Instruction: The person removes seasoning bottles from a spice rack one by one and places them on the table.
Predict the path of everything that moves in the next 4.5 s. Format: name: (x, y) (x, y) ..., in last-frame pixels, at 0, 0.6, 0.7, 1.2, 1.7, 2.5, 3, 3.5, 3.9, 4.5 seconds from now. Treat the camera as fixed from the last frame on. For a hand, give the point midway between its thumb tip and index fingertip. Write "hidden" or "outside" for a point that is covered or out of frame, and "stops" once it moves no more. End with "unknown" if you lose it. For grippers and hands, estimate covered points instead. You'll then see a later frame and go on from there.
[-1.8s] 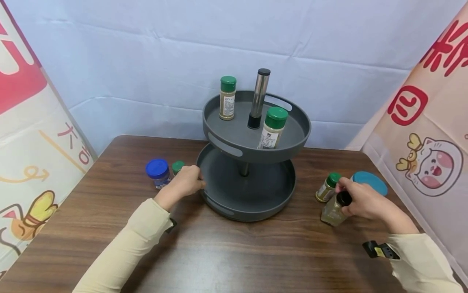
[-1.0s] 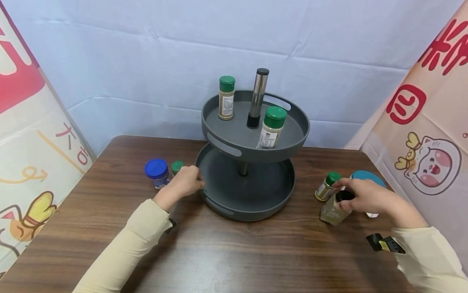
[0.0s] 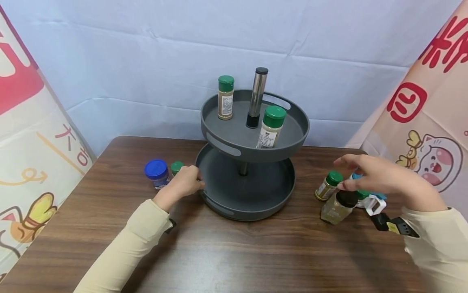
green-capped spice bottle with yellowish seasoning: (271, 128) (271, 128) (271, 128) (271, 128) (271, 128) (271, 128) (270, 130) (272, 130) (278, 118) (286, 117)
right hand: (339, 175) (330, 152) (328, 149) (320, 138) (306, 130) (272, 116) (268, 121) (269, 121) (275, 109) (285, 106)

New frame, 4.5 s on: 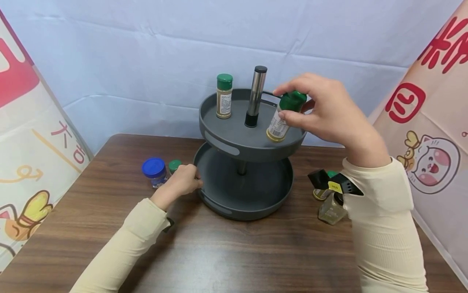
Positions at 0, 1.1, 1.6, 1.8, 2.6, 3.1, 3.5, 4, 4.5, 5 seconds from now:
green-capped spice bottle with yellowish seasoning: (285, 116) (328, 117) (344, 132) (348, 138) (364, 165) (381, 182) (383, 196) (377, 206) (370, 210) (367, 211)
right hand: (284, 106) (332, 105) (346, 121) (350, 128) (366, 156) (383, 173) (383, 188) (381, 201) (375, 203) (371, 204)

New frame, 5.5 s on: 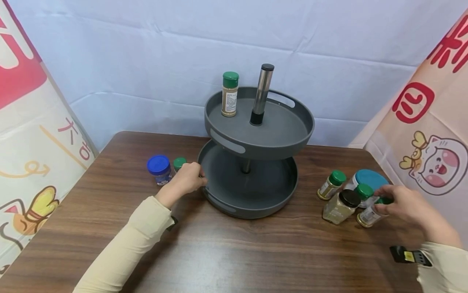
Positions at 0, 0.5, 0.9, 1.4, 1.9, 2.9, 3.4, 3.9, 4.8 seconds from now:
right hand: (377, 202) (379, 198) (378, 193) (358, 178) (339, 171) (316, 151) (295, 145) (267, 143) (260, 149)

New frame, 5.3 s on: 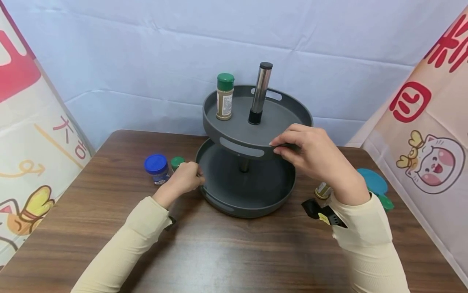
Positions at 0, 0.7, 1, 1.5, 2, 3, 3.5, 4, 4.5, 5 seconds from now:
green-capped spice bottle with tan powder: (224, 97) (225, 103) (226, 105) (228, 108) (227, 108) (227, 108) (227, 108) (231, 112) (242, 117) (254, 121)
right hand: (280, 149) (300, 145) (306, 141) (312, 138) (297, 140) (246, 143) (245, 144) (260, 147) (281, 148) (301, 144)

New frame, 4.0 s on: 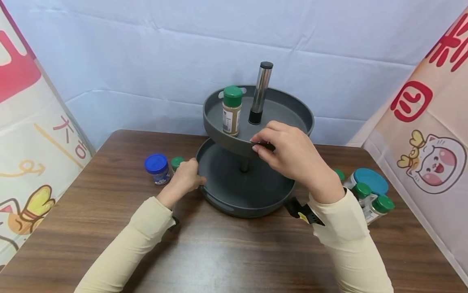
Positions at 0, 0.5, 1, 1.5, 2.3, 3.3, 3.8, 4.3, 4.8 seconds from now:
green-capped spice bottle with tan powder: (232, 112) (242, 117) (255, 121) (270, 121) (278, 121) stops
right hand: (260, 147) (282, 148) (301, 144) (316, 136) (317, 130) (313, 127) (306, 117) (281, 107) (277, 109)

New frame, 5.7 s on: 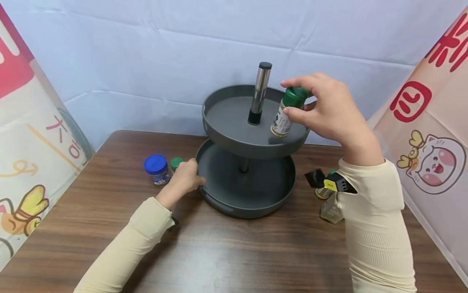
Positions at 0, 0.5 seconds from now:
green-capped spice bottle with tan powder: (288, 112) (297, 110)
right hand: (289, 98) (299, 97)

